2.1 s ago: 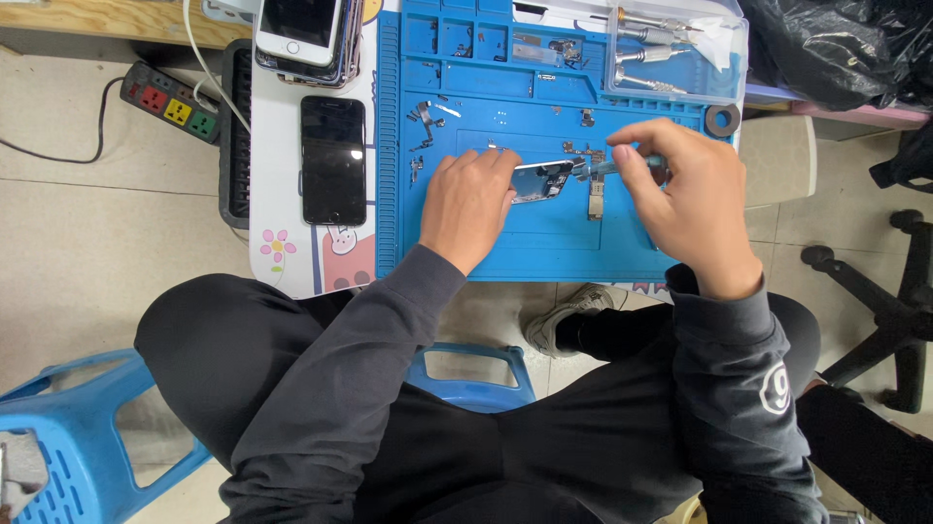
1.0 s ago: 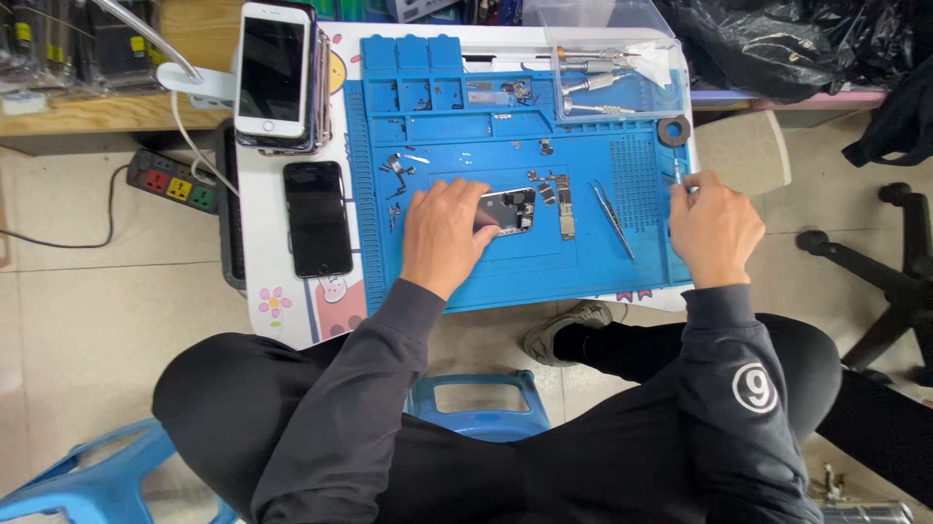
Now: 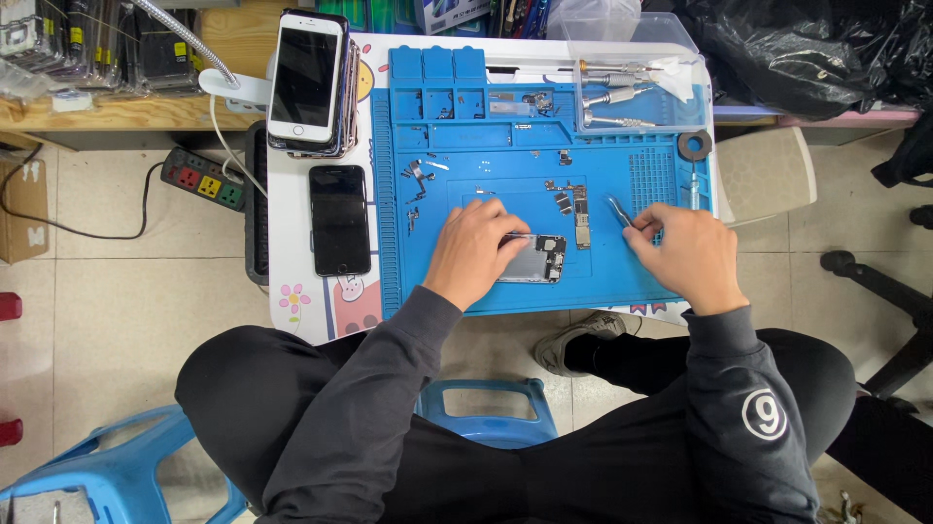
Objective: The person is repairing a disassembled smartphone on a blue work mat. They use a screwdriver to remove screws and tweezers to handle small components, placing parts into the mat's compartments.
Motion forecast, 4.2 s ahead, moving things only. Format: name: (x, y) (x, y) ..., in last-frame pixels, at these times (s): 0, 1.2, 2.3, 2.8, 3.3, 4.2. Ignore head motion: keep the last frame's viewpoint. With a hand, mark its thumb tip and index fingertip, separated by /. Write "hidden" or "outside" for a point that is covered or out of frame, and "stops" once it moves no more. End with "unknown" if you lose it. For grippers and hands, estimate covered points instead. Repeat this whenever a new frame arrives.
curved metal tweezers: (624, 217) (552, 130) (547, 128) (578, 215) (546, 258) (539, 265)
small silver metal bracket: (522, 127) (522, 127) (522, 126) (554, 214) (525, 263) (522, 268)
left hand: (523, 240)/(525, 233) (508, 223)/(503, 228) (504, 222)/(503, 220) (504, 229)/(501, 226) (510, 269)/(497, 271) (512, 270)/(508, 271)
right hand: (632, 232)/(640, 228) (563, 130)/(561, 127) (557, 125)/(555, 124) (575, 216)/(568, 218) (556, 251)/(554, 257) (548, 258)/(547, 262)

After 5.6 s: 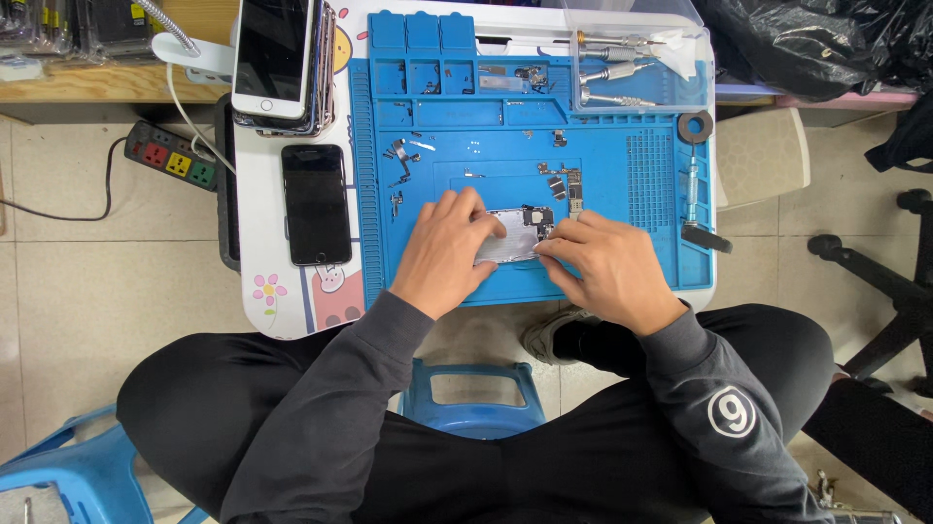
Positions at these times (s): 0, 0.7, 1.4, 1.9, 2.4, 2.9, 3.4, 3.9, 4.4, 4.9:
curved metal tweezers: (535, 256) (546, 250) (553, 239) (537, 240) (535, 244) (532, 243) (530, 242) (534, 243) (530, 242) (530, 234)
left hand: (489, 263)/(495, 236) (488, 264)/(507, 213) (482, 233)/(500, 218) (476, 225)/(489, 217) (477, 230)/(486, 217) (486, 230)/(485, 218) stops
right hand: (547, 253)/(545, 257) (556, 248)/(554, 248) (557, 239)/(556, 237) (541, 244)/(539, 239) (532, 245)/(535, 243) (529, 246)/(531, 242) (529, 245)/(530, 241) (530, 244)/(532, 240) (527, 244)/(530, 242) (534, 237)/(535, 234)

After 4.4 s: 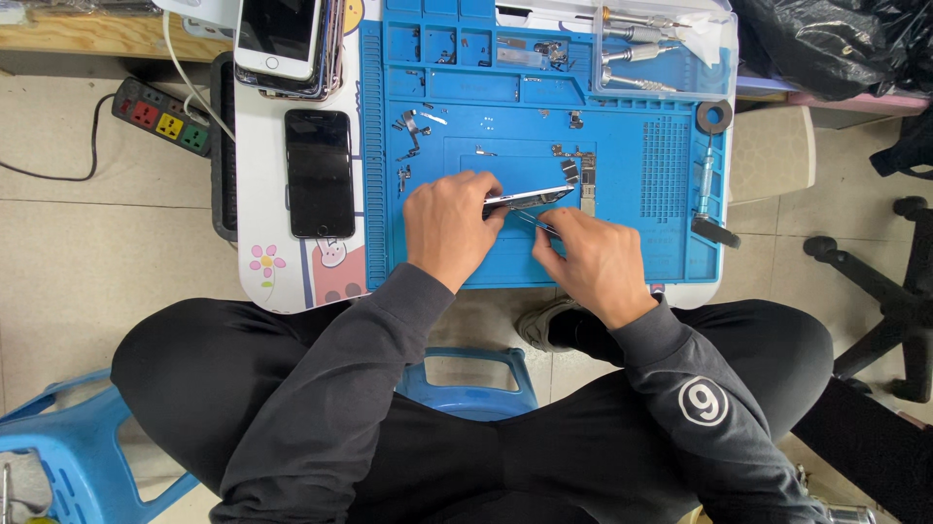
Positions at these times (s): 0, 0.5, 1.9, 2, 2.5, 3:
curved metal tweezers: (542, 224) (543, 217) (664, 180) (666, 179) (670, 181) (644, 192)
right hand: (539, 226)/(542, 224) (547, 220)/(548, 216) (664, 186)/(663, 175) (667, 184)/(665, 173) (669, 185)/(670, 176) (645, 205)/(654, 201)

